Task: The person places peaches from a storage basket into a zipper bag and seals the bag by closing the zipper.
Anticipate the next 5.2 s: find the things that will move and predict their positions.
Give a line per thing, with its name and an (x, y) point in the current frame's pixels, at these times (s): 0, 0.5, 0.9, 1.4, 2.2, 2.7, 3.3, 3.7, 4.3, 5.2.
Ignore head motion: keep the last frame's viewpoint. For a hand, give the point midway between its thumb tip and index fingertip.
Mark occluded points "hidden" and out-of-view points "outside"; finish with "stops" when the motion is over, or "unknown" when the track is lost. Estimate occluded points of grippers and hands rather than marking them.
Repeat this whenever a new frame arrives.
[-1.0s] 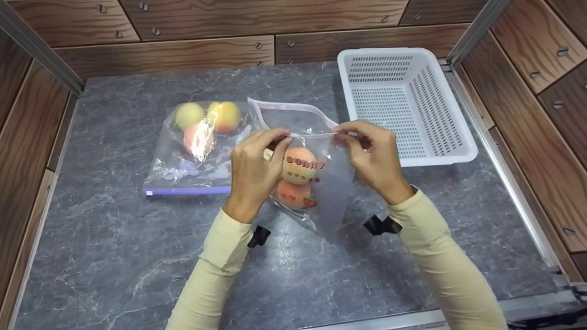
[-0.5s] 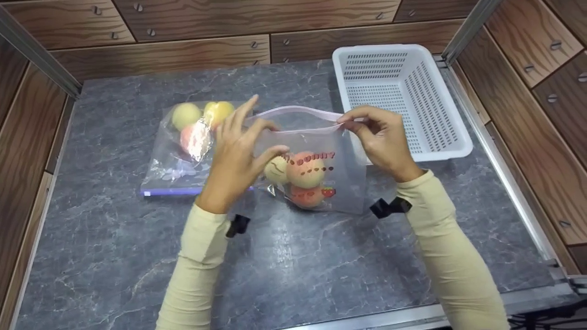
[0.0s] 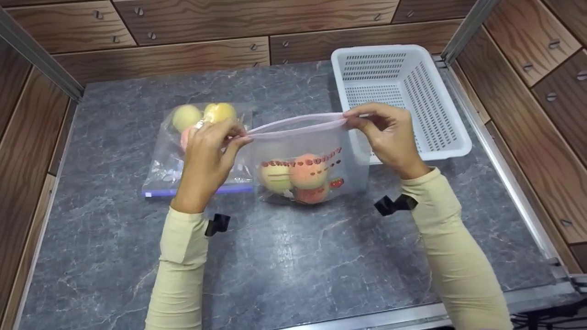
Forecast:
clear pink-zipper bag of peaches with red print: (304, 165) (302, 164) (306, 172) (316, 173) (310, 165) (308, 164) (303, 157) (294, 122) (291, 88) (292, 127)
left hand: (259, 144) (269, 138) (355, 136) (363, 131) (293, 139) (259, 141) (249, 129) (247, 94) (254, 58) (261, 149)
right hand: (355, 125) (367, 123) (366, 127) (368, 124) (385, 119) (390, 118) (383, 110) (374, 86) (367, 59) (356, 138)

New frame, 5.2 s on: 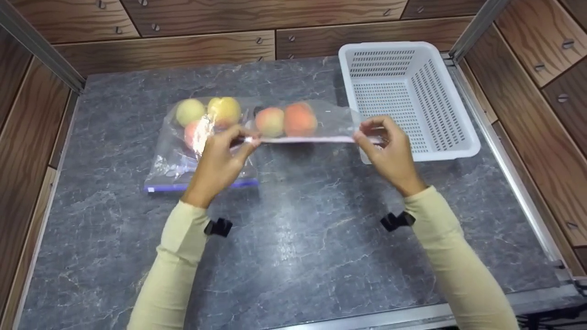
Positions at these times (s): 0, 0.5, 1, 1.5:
clear pink-zipper bag of peaches with red print: (299, 125) (302, 146) (302, 153) (304, 139)
left hand: (268, 146) (274, 184) (276, 202) unknown
right hand: (365, 137) (340, 164) (296, 186) unknown

